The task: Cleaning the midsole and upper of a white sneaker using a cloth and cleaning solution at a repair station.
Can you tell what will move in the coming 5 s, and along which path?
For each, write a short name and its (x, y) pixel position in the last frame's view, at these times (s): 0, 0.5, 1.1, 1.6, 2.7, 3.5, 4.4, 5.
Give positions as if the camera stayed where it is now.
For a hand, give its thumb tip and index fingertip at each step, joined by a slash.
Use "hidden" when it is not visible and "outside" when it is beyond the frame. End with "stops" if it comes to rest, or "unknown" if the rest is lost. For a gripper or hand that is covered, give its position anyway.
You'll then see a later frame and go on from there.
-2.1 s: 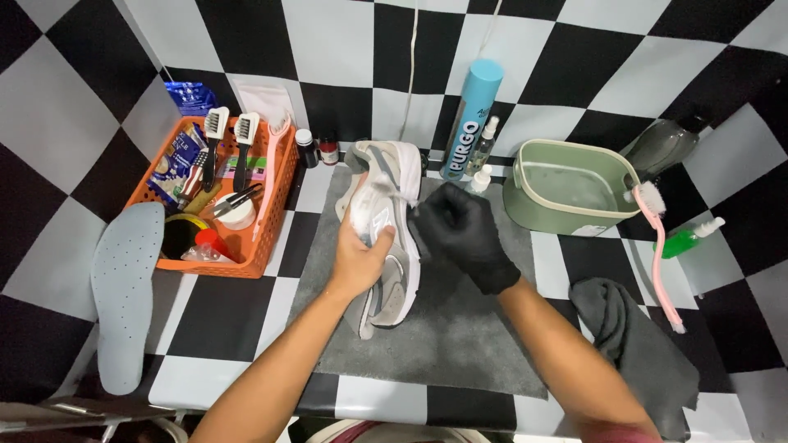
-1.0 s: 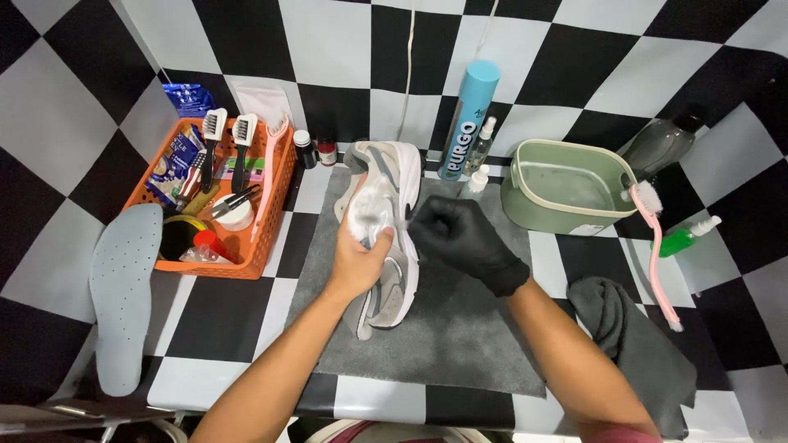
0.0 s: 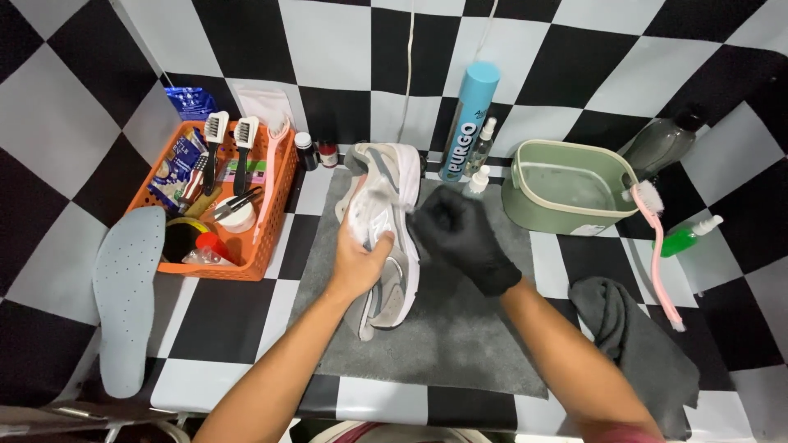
white and grey sneaker: (388, 235) (389, 237) (387, 235) (388, 233) (386, 228) (390, 224) (381, 215) (385, 216)
clear toothbrush: (409, 212) (413, 205) (409, 209) (407, 216) (392, 231) (407, 205) (407, 211) (402, 215)
left hand: (390, 229)/(369, 181) (389, 228)/(368, 184) (389, 229)/(366, 181) (392, 227)/(366, 181) (386, 225)/(364, 174) (388, 223)/(368, 173) (382, 219)/(362, 165) (389, 218)/(369, 175)
right hand: (417, 215)/(419, 215) (420, 210)/(423, 212) (418, 212)/(418, 214) (416, 212)/(420, 218) (401, 228)/(409, 223) (415, 207)/(422, 215) (424, 211)/(425, 217) (411, 213)/(410, 220)

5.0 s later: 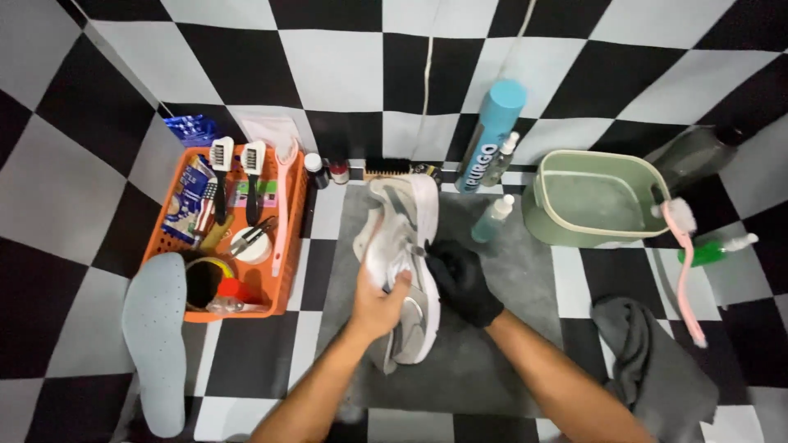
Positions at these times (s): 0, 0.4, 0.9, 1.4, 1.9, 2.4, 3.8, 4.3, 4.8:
clear toothbrush: (421, 251) (430, 240) (441, 226) (435, 233) (436, 232) (430, 247) (434, 232) (440, 221) (432, 233)
right hand: (431, 250)/(430, 255) (442, 240)/(440, 239) (451, 230)/(447, 221) (445, 235)/(438, 223) (448, 241)/(437, 228) (434, 252)/(426, 240) (437, 243)/(434, 228) (448, 230)/(442, 214) (437, 242)/(431, 230)

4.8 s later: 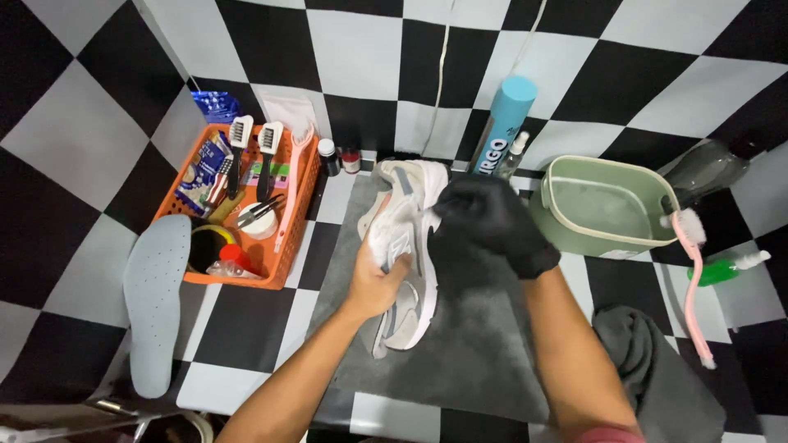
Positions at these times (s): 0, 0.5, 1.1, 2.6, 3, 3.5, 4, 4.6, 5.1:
white and grey sneaker: (405, 253) (402, 255) (403, 255) (405, 253) (401, 255) (406, 251) (408, 252) (431, 290) (427, 306)
clear toothbrush: (433, 209) (428, 224) (428, 223) (448, 198) (430, 218) (456, 195) (618, 194) (599, 258) (594, 259)
dark grey cloth: (656, 374) (656, 374) (656, 374) (656, 374) (656, 374) (656, 374) (656, 374) (656, 374) (654, 396)
left hand: (408, 249)/(394, 201) (406, 248)/(392, 200) (405, 249)/(391, 200) (403, 248)/(390, 199) (403, 248)/(391, 201) (405, 247)/(388, 206) (411, 246)/(391, 203) (435, 286)/(417, 245) (420, 292)/(379, 252)
right hand: (437, 218)/(433, 206) (418, 225)/(416, 221) (420, 227)/(415, 217) (444, 212)/(442, 199) (422, 230)/(422, 219) (452, 198)/(452, 190) (629, 214)/(632, 210) (599, 294)/(613, 272) (693, 425)/(698, 403)

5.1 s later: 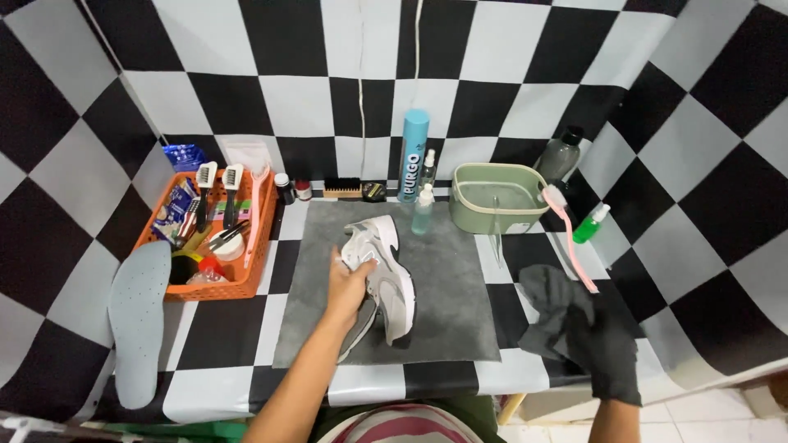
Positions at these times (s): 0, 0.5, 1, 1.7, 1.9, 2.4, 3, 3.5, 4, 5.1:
white and grey sneaker: (380, 277) (379, 223) (380, 271) (393, 284) (390, 284) (388, 277) stops
dark grey cloth: (557, 310) (384, 286) (325, 284) (347, 294) (349, 298) (344, 289) (344, 298) (343, 294) stops
left hand: (372, 261)/(337, 244) (343, 292)/(349, 270) (294, 251)/(292, 232) (380, 248)/(373, 223) (367, 256)/(364, 238) (348, 231)/(336, 213) (345, 232)/(336, 226) (356, 232)/(348, 221) (362, 245)/(347, 223) (356, 240)/(347, 221)
right hand: (574, 310)/(579, 300) (445, 307)/(438, 310) (376, 245)/(367, 221) (390, 228)/(390, 204) (380, 228)/(381, 207) (384, 223)/(384, 207) stops

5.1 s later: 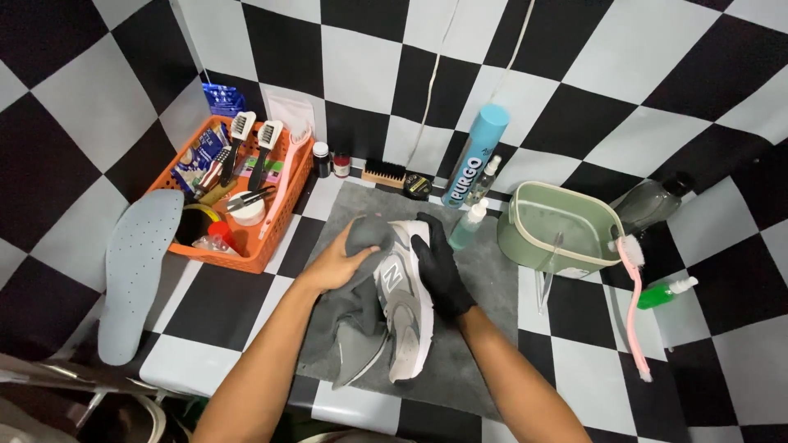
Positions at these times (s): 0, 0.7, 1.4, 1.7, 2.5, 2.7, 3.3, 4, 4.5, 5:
white and grey sneaker: (405, 297) (404, 297) (402, 296) (404, 297) (402, 295) (401, 295) (406, 296) (430, 300) (414, 278) (422, 263)
dark grey cloth: (347, 298) (346, 296) (348, 300) (350, 300) (347, 298) (337, 278) (252, 312) (259, 305) stops
left hand: (379, 247)/(374, 221) (367, 250)/(362, 232) (372, 236)/(363, 229) (383, 241)/(379, 226) (367, 251)/(367, 216) (344, 242)/(335, 192) (298, 307)/(334, 275) (401, 268)/(404, 270) (418, 268)/(411, 248) (428, 247)/(424, 217)
right hand: (415, 233)/(420, 214) (416, 232)/(419, 214) (415, 233)/(418, 215) (417, 231)/(419, 214) (416, 233)/(419, 215) (418, 234)/(422, 215) (427, 240)/(432, 218) (443, 232)/(451, 207) (446, 226)/(458, 204) (473, 219)/(498, 197)

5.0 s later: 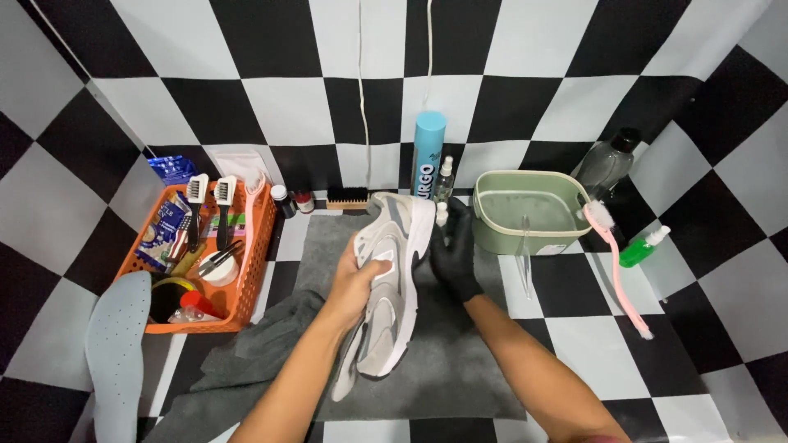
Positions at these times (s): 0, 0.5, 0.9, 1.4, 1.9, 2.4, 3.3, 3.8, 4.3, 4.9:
clear toothbrush: (526, 253) (526, 253) (526, 253) (526, 253) (526, 253) (526, 253) (526, 253) (544, 200) (522, 209) (490, 189)
small pale blue spray bottle with white top: (440, 224) (441, 227) (418, 239) (406, 256) (407, 254) (437, 219) (444, 226) stops
left hand: (391, 267)/(383, 236) (388, 272)/(374, 247) (378, 266)/(371, 251) (385, 269)/(379, 248) (388, 270)/(382, 244) (380, 270)/(376, 248) (377, 267)/(368, 253) (378, 267)/(367, 253) (376, 268)/(368, 253) (380, 272)/(372, 246)
right hand: (436, 225)/(453, 197) (446, 203)/(441, 173) (395, 231)/(391, 203) (387, 249)/(376, 222) (388, 247)/(379, 221) (424, 203)/(426, 194) (500, 248)/(532, 237) (537, 220)/(551, 227) (525, 209)/(532, 204) (479, 189)/(470, 171)

